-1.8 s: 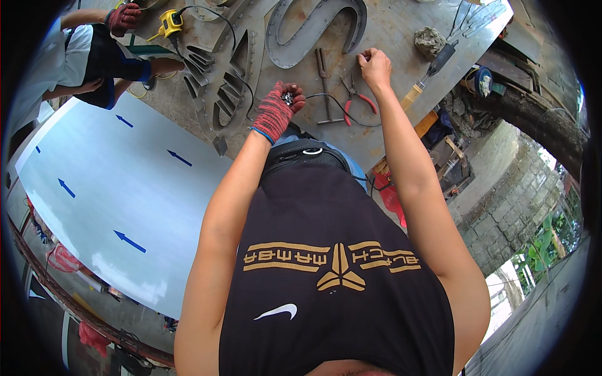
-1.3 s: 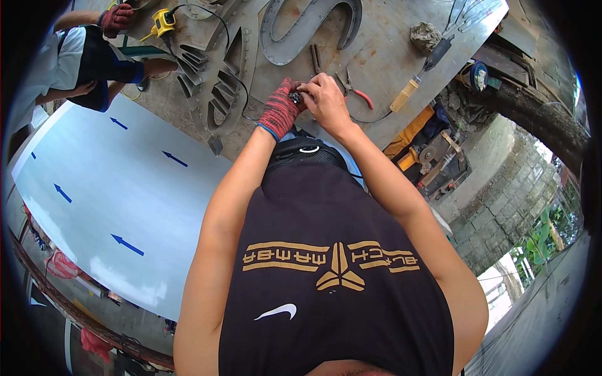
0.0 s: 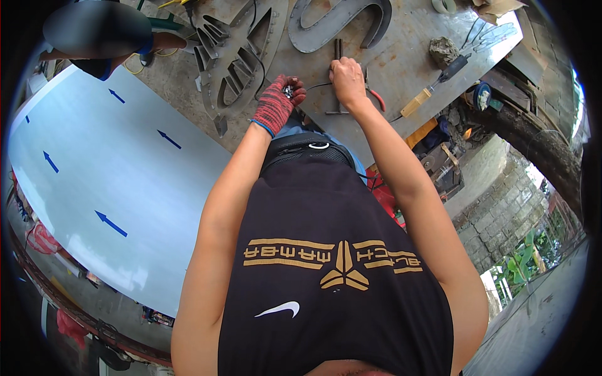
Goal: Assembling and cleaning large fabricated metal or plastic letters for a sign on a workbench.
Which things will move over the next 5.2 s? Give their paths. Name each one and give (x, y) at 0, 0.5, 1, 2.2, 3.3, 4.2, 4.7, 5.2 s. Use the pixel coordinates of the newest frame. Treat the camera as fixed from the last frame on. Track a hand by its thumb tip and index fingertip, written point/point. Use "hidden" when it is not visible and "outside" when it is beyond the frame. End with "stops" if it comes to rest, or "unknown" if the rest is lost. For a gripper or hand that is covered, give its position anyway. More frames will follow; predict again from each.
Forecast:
handful of small metal scraps: (289, 91) (291, 91) hidden (301, 58) (304, 57) (318, 40) (326, 30) (305, 35)
left hand: (282, 74)/(293, 81) (288, 74)/(298, 80) (307, 70)/(319, 75) (295, 42)/(307, 50) (296, 40)/(308, 49) (322, 31)/(336, 37) (322, 19)/(330, 23) (302, 21)/(311, 27)
right hand: (332, 72)/(334, 68) (335, 69)/(334, 68) (313, 91)/(313, 85) (402, 17)/(406, 18) (385, 11)/(388, 8) (342, 47)/(345, 41) (391, 5)/(392, 4) (383, 1)/(385, 0)

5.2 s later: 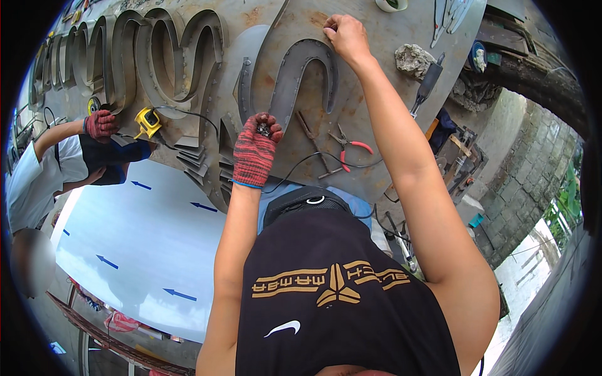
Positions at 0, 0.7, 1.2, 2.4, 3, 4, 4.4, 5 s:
handful of small metal scraps: (263, 130) (261, 127) (247, 105) (249, 152) (247, 175) (245, 188) (244, 172) hidden
left hand: (254, 117)/(265, 117) (251, 113)/(261, 114) (237, 90)/(248, 89) (237, 140)/(247, 139) (234, 168)/(244, 162) (230, 182)/(241, 175) (227, 164)/(238, 159) outside
right hand: (326, 30)/(329, 26) (531, 89)/(534, 87) (420, 88)/(423, 85) (494, 101)/(495, 105) (333, 119)/(336, 115) (499, 114)/(503, 115) (422, 133)/(423, 130) (386, 186)/(387, 180)

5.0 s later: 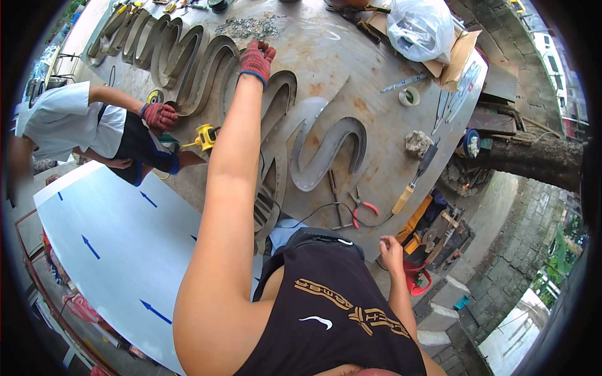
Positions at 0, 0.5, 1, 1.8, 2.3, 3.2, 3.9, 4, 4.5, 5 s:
left hand: (256, 38)/(261, 42) (245, 11)/(246, 24) (224, 114)/(235, 108) (248, 164)/(250, 146) (259, 28)/(252, 24) (282, 103)/(285, 99) (413, 302)/(416, 287) (413, 302)/(416, 288) (366, 277)/(369, 264) (302, 266)/(298, 255)
right hand: (382, 243)/(383, 239) (377, 249)/(378, 246) (369, 249)/(371, 245) (367, 253)/(369, 247) (362, 268)/(364, 264) (368, 251)/(369, 247) (365, 238)/(366, 230) (363, 237)/(364, 230) (370, 234)/(370, 229) (393, 191)/(406, 185)

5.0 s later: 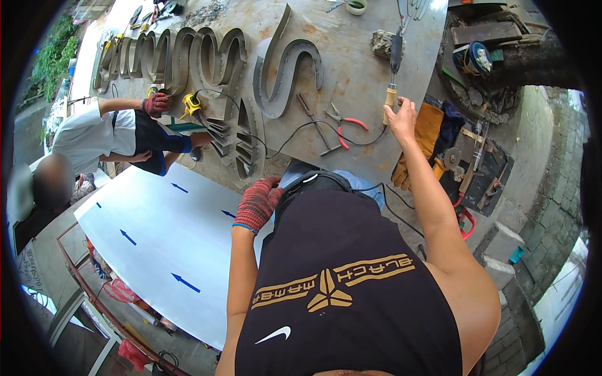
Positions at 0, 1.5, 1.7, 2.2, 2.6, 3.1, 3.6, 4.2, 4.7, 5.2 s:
soldering iron with wooden handle: (393, 79) (409, 79) (420, 84) (415, 86) (406, 76) (410, 76) (410, 71) (410, 68) (399, 73) (399, 73)
left hand: (281, 192)/(279, 182) (281, 199)/(278, 190) (291, 174)/(288, 160) (362, 69)/(355, 55) (382, 68)/(380, 56) (325, 108)/(322, 99) (261, 177)/(261, 172) (266, 205)/(265, 202) (265, 207)/(264, 203) (257, 222)/(258, 216)
right hand: (386, 107)/(401, 99) (398, 99)/(405, 98) (407, 105)/(414, 103) (404, 112)/(411, 107) (398, 103)/(405, 99) (400, 101)/(410, 94) (402, 98)/(413, 90) (403, 93)/(415, 85) (356, 96)/(365, 74) (215, 177)/(186, 160)

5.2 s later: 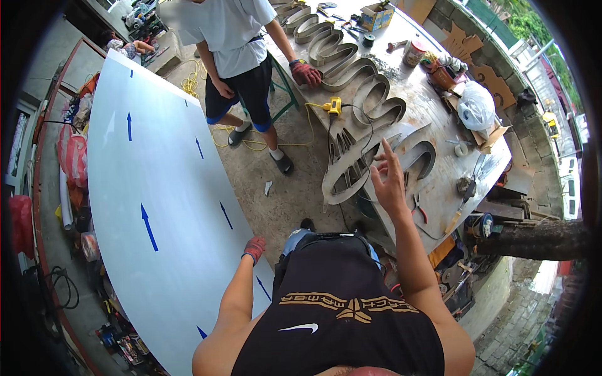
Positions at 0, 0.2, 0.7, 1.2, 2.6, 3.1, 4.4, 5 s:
left hand: (261, 240)/(264, 235) (253, 238)/(257, 234) (271, 235)/(275, 231) (291, 250)/(290, 249) (307, 165)/(307, 161) (366, 49)/(357, 35) (325, 161)/(325, 155) (323, 171)/(323, 165)
right hand: (375, 169)/(386, 139) (353, 163)/(361, 128) (360, 82)/(369, 48) (360, 43)/(372, 27) (392, 186)/(388, 178) (398, 184)/(395, 174) unknown

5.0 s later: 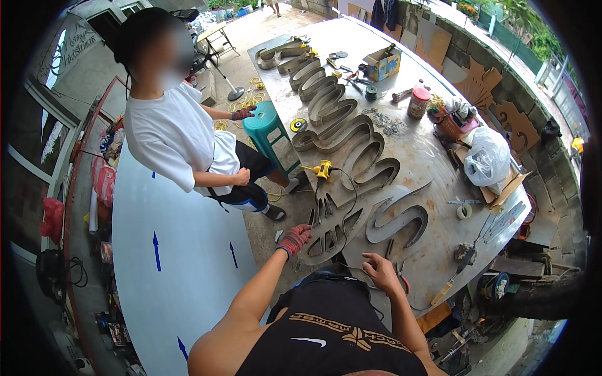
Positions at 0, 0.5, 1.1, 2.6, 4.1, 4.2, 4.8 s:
left hand: (308, 233)/(311, 227) (308, 234)/(311, 228) (311, 233)/(313, 226) (319, 226)/(321, 218) (426, 304)/(451, 286) (413, 275)/(430, 251) (323, 256)/(323, 248)

